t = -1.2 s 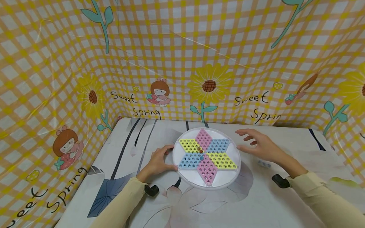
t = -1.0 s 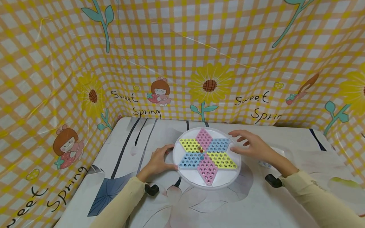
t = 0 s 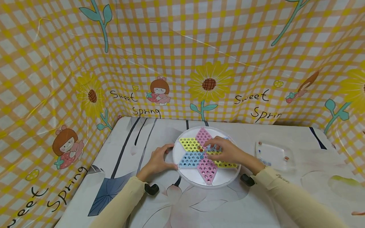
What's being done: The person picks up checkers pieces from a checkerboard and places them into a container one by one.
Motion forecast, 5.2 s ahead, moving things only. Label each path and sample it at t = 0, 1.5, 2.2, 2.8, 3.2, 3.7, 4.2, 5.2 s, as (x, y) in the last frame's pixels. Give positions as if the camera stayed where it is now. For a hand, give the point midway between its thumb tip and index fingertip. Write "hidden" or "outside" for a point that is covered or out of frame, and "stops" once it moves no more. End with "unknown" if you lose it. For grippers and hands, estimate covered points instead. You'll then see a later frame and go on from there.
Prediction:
light blue marble: (202, 156) (202, 157) (202, 156) (203, 151) (204, 143) (205, 142) (207, 142) (246, 142)
right hand: (215, 151) (211, 158) (211, 157) (212, 151) (213, 144) (214, 143) (217, 143) (254, 143)

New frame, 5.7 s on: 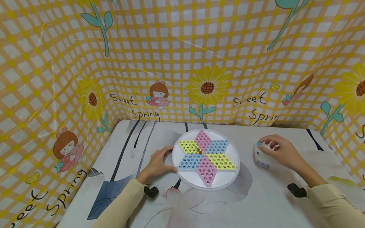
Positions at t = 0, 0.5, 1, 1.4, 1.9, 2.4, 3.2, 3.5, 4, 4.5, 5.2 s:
right hand: (267, 144) (269, 144) (268, 145) (268, 147) (268, 146) (267, 144) (264, 139) (261, 137) (253, 135) (242, 134) (221, 137)

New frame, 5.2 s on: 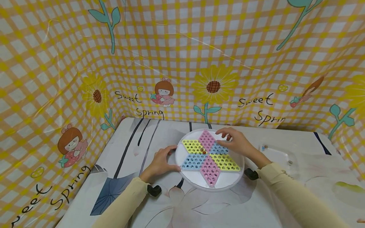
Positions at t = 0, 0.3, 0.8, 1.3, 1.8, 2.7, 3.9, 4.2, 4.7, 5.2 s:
red glass marble: (204, 152) (204, 152) (204, 152) (204, 152) (204, 152) (204, 152) (206, 147) (206, 147) (211, 144) (228, 142)
right hand: (226, 138) (220, 140) (215, 147) (214, 151) (214, 153) (214, 154) (216, 147) (216, 147) (221, 145) (236, 144)

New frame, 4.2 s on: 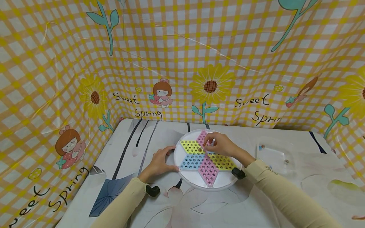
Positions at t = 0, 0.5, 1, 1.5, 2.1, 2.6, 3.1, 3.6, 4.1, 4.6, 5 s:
red glass marble: (204, 147) (209, 144) (226, 142) (242, 142) (264, 145) (267, 146) (269, 146) (266, 147) (264, 147) (264, 157) (264, 157)
right hand: (214, 147) (219, 145) (234, 143) (250, 144) (271, 146) (275, 148) (276, 147) (272, 147) (271, 148) (270, 145) (270, 142)

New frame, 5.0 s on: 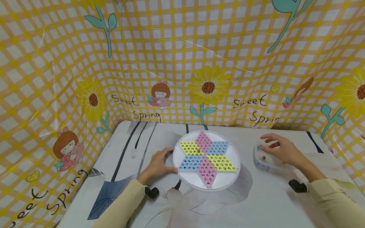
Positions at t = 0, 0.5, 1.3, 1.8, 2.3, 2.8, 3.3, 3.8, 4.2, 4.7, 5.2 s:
right hand: (268, 142) (261, 135) (240, 132) (229, 132) (220, 133) (215, 134) (212, 136) (208, 142) (207, 147) (208, 150) (209, 150)

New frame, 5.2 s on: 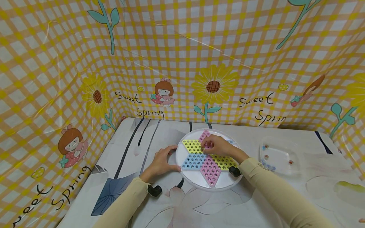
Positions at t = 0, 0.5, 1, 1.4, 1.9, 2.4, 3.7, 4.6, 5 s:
greenish glass marble: (202, 149) (202, 149) (202, 147) (202, 143) (202, 140) (202, 140) (224, 139) (269, 146) (271, 147)
right hand: (212, 149) (213, 149) (212, 148) (212, 145) (212, 142) (211, 141) (233, 141) (278, 147) (280, 148)

